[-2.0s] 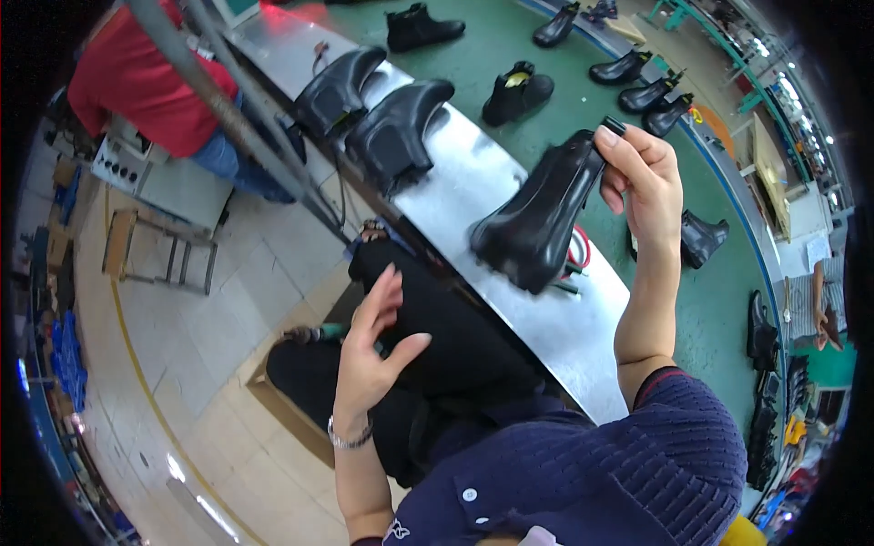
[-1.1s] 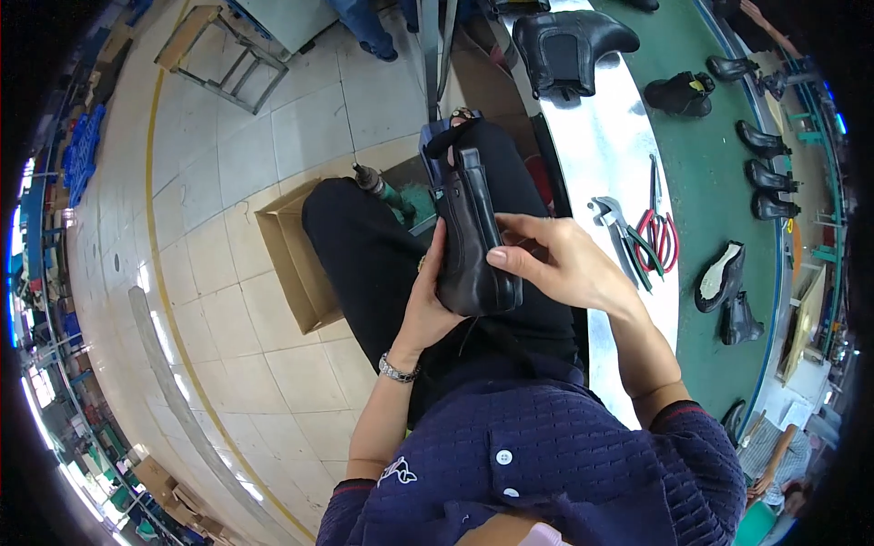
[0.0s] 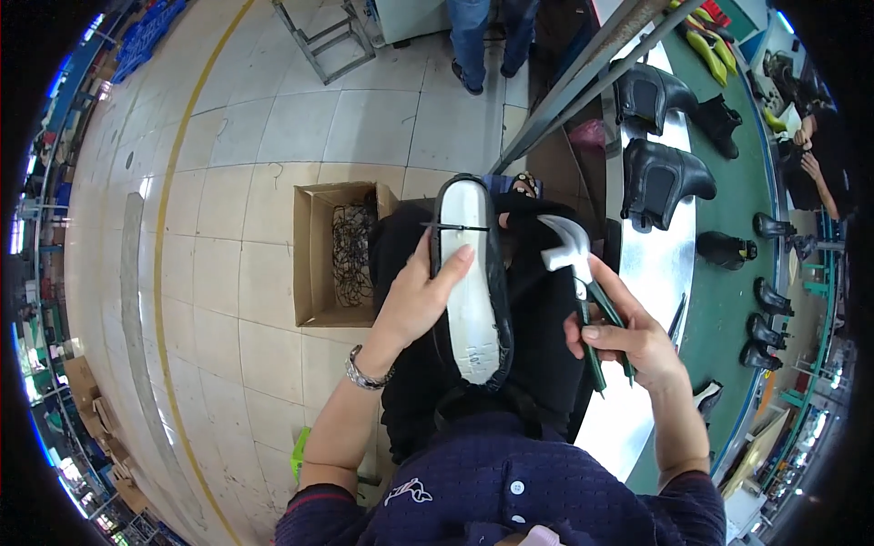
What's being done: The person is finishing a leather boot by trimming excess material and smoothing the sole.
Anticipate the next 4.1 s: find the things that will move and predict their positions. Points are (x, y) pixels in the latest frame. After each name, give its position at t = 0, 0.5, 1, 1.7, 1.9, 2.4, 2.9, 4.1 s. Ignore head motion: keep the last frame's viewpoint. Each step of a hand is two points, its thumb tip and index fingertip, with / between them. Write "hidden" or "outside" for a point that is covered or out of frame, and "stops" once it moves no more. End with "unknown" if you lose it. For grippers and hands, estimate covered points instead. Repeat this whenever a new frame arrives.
green-handled lasting pliers: (584, 293) (528, 235) (531, 239) (525, 180) (488, 195) (628, 310) (627, 326) (627, 326)
red-handled scissors: (677, 321) (677, 321) (677, 321) (677, 321) (677, 321) (677, 321) (673, 359) (596, 379)
thin black tie: (460, 227) (466, 238) (469, 239) (469, 235) (463, 237) (439, 229) (450, 227) (441, 237)
left hand: (468, 245)/(449, 223) (460, 196)/(462, 178) (457, 192)/(464, 174) (457, 197)/(461, 172) (454, 203)/(456, 177) (440, 237)/(430, 198) (425, 230)/(420, 219) (421, 231)/(428, 225)
right hand: (588, 336)/(587, 256) (531, 253)/(525, 209) (542, 268)/(528, 205) (521, 227)/(496, 149) (520, 233)/(483, 162) (614, 328)/(645, 297) (646, 375)/(661, 371) (552, 367)/(563, 366)

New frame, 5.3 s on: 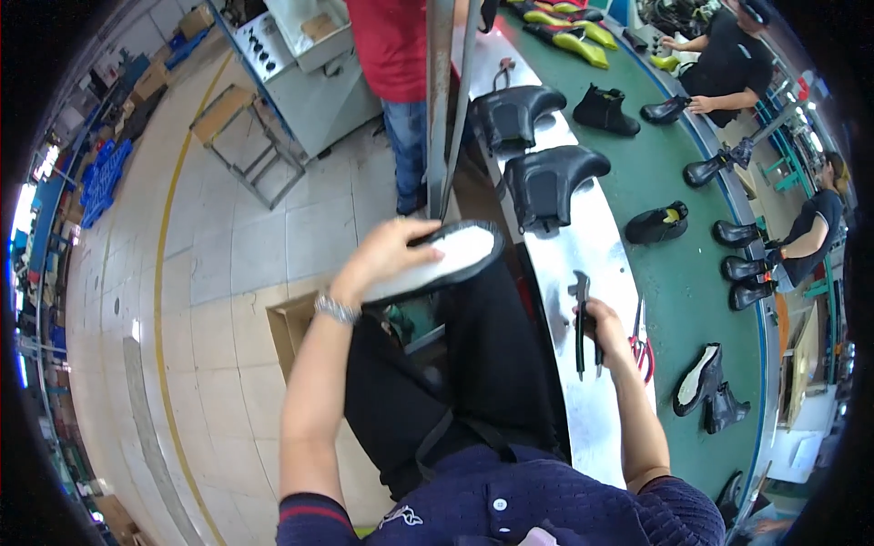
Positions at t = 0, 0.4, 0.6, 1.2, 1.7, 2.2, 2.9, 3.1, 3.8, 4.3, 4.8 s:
black leather ankle boot: (430, 265) (431, 254) (424, 253) (426, 254) (426, 255) (432, 262) (424, 257) (418, 261) (420, 260) (415, 261) (416, 251)
green-handled lasting pliers: (586, 321) (520, 287) (491, 273) (482, 250) (478, 237) (474, 257) (468, 219) (474, 196) (452, 233) (436, 227) (418, 246)
left hand: (441, 252)/(438, 229) (429, 212)/(409, 228) (418, 199)/(403, 215) (429, 203)/(425, 207) (443, 284)/(399, 211) (446, 285)/(422, 235) (449, 278)/(429, 236) (448, 276)/(427, 235) (449, 274)/(428, 243) (419, 286)/(397, 245) (420, 284)/(396, 250)
right hand: (580, 307)/(580, 297) (518, 292)/(499, 265) (486, 264)/(472, 253) (459, 240)/(456, 238) (467, 251)/(450, 232) (477, 273)/(468, 236) (475, 232)/(464, 187) (478, 232)/(463, 189) (468, 247)/(442, 205) (451, 248)/(424, 194) (437, 265)/(409, 211)

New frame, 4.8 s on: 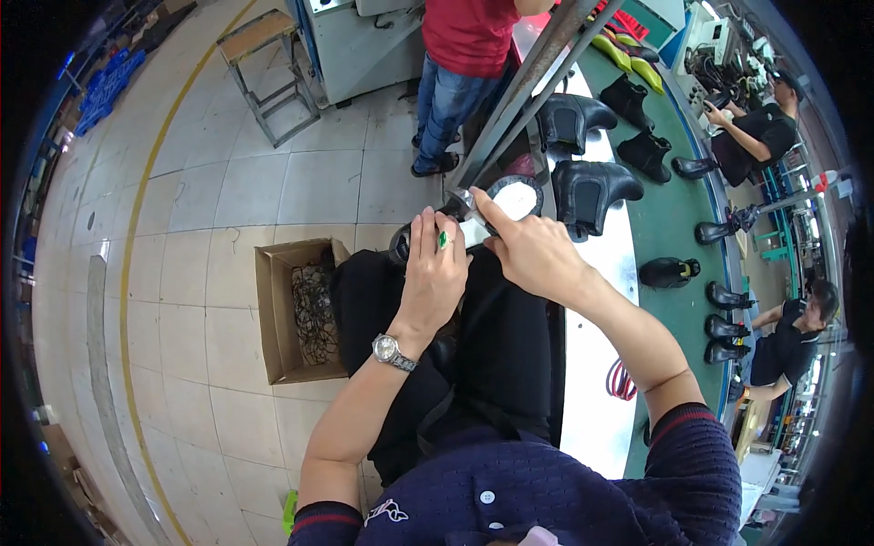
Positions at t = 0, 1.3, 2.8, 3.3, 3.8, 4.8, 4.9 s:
black leather ankle boot: (470, 222) (400, 352) (420, 318) (425, 327) (428, 342) (452, 333) (456, 336)
green-handled lasting pliers: (481, 218) (455, 326) (419, 263) (413, 295) (401, 324) (437, 325) (446, 305)
left hand: (463, 258)/(451, 216) (388, 304)/(380, 321) (421, 286)/(412, 260) (432, 310)/(418, 277) (415, 314)/(405, 288) (428, 344)/(415, 297) (420, 320)/(409, 283)
right hand: (494, 242)/(483, 181) (478, 338)/(455, 290) (450, 269)/(403, 234) (451, 299)/(404, 261) (446, 317)/(389, 276) (466, 323)/(415, 291) (471, 316)/(435, 279)

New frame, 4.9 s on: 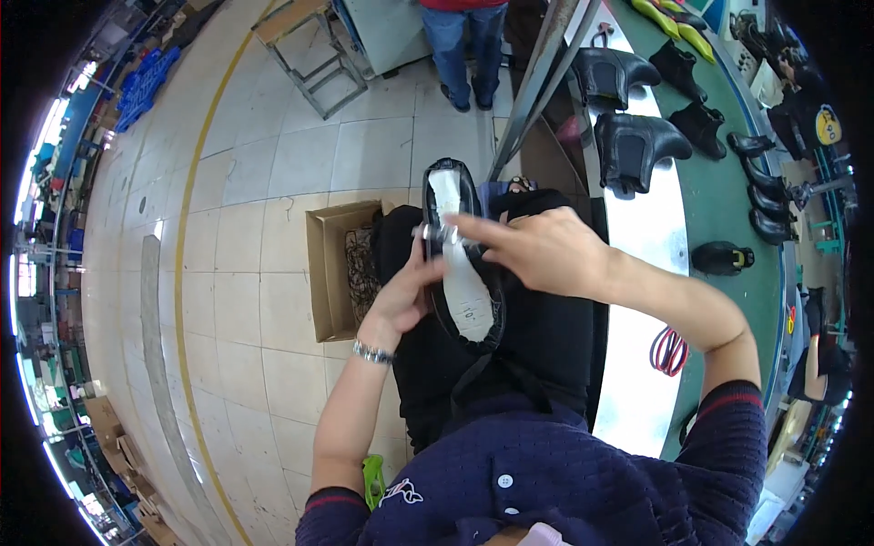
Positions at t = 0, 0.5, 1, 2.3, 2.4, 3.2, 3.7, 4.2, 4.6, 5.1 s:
black leather ankle boot: (462, 259) (487, 261) (496, 328) (560, 291) (597, 279) (722, 374) stops
black leather ankle boot: (721, 258) (721, 258) (721, 258) (721, 258) (721, 258) (721, 258) (760, 289) (562, 281) (519, 275) (513, 312)
green-handled lasting pliers: (462, 238) (586, 313) (550, 362) (633, 335) stops
red-handled scissors: (669, 347) (669, 347) (669, 347) (669, 347) (669, 347) (669, 347) (669, 347) (669, 347) (661, 292) (655, 281)
left hand: (452, 266)/(446, 233) (504, 342)/(445, 233) (504, 304)/(503, 276) (472, 196)/(545, 221) (514, 210)/(561, 220) (525, 259)/(544, 262) (580, 303)/(582, 244) (544, 336)/(544, 239) (515, 337)/(494, 245) (499, 344)/(480, 256)
right hand: (501, 261)/(463, 222) (569, 320)/(569, 313) (538, 355)/(536, 379) (589, 377)/(605, 301) (646, 345)/(660, 299) (711, 289)/(732, 288) (803, 279)/(794, 291) (689, 294)/(705, 283) (647, 301)/(662, 289) (533, 325)/(527, 288)

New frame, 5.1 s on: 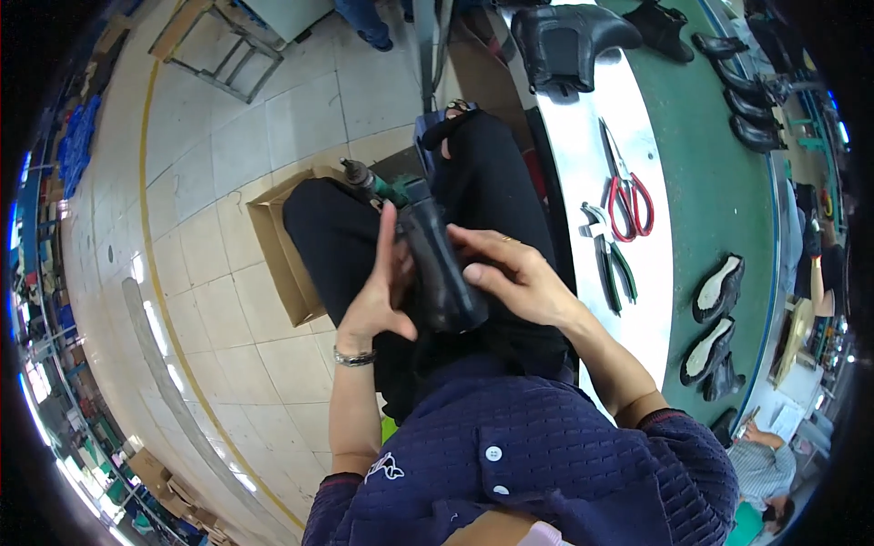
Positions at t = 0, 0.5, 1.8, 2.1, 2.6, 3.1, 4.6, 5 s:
black leather ankle boot: (441, 266) (428, 264) (444, 284) (440, 274) (442, 270) (441, 269) (494, 278) (490, 254)
green-handled lasting pliers: (608, 254) (606, 242) (488, 301) (502, 311) (502, 310) (500, 304) (585, 261) (585, 261)
left hand: (432, 306)/(398, 207) (424, 221)/(417, 208) (418, 240)/(424, 234) (411, 236)/(416, 225) (410, 227)/(422, 231) (408, 222)/(421, 225) (504, 281)/(468, 238) (488, 241)/(455, 210)
right hand: (468, 276)/(454, 232) (605, 253)/(618, 233) (466, 315)/(538, 304) (456, 312)/(526, 333) (461, 288)/(507, 333) (447, 294)/(513, 326) (505, 298)/(537, 302) (492, 269)/(522, 269)

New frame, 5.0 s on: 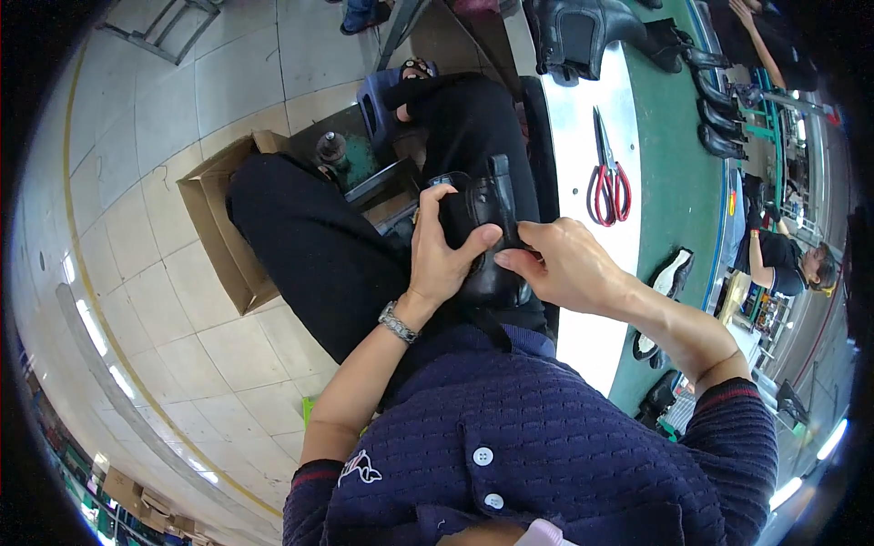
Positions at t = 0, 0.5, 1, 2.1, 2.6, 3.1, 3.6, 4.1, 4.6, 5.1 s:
black leather ankle boot: (485, 239) (404, 221) (347, 250) (369, 222) (376, 218) (383, 222) (377, 217) (380, 224) (378, 232) (374, 233)
green-handled lasting pliers: (578, 249) (578, 249) (581, 265) (432, 142) (428, 157) (428, 143) (383, 98) (359, 112) (575, 234) (575, 238)
left hand: (496, 230)/(450, 191) (350, 173)/(405, 175) (309, 181)/(371, 182) (324, 119)/(330, 91) (325, 125)/(328, 91) (320, 115)/(333, 92) (321, 122)/(318, 89) (318, 136)/(315, 94) (332, 184)/(312, 140) (307, 170)/(305, 171)
right hand: (504, 263)/(530, 261) (559, 263)/(564, 225) (579, 284)/(588, 255) (445, 150)/(417, 104) (437, 194)/(413, 116) (459, 178)/(419, 104) (437, 129)/(359, 35) (417, 143)/(347, 60) (571, 260)/(588, 223) (603, 209)/(611, 191)

